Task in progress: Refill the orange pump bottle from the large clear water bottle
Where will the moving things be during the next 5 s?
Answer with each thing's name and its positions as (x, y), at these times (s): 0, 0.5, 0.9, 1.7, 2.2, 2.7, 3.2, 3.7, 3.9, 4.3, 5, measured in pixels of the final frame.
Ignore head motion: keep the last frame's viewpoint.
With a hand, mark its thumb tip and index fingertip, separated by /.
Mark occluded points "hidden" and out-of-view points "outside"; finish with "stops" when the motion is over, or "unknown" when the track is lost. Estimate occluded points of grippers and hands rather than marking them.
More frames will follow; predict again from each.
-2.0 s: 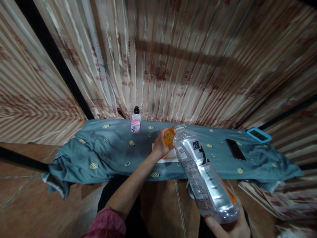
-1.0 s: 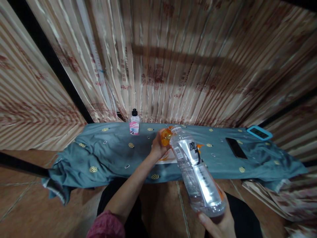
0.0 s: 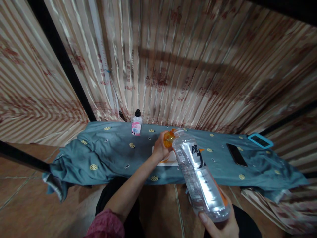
right hand: (201, 203)/(215, 188) (204, 205)/(217, 190) (203, 205)/(217, 190) (204, 205)/(219, 189) (205, 205)/(220, 190) stops

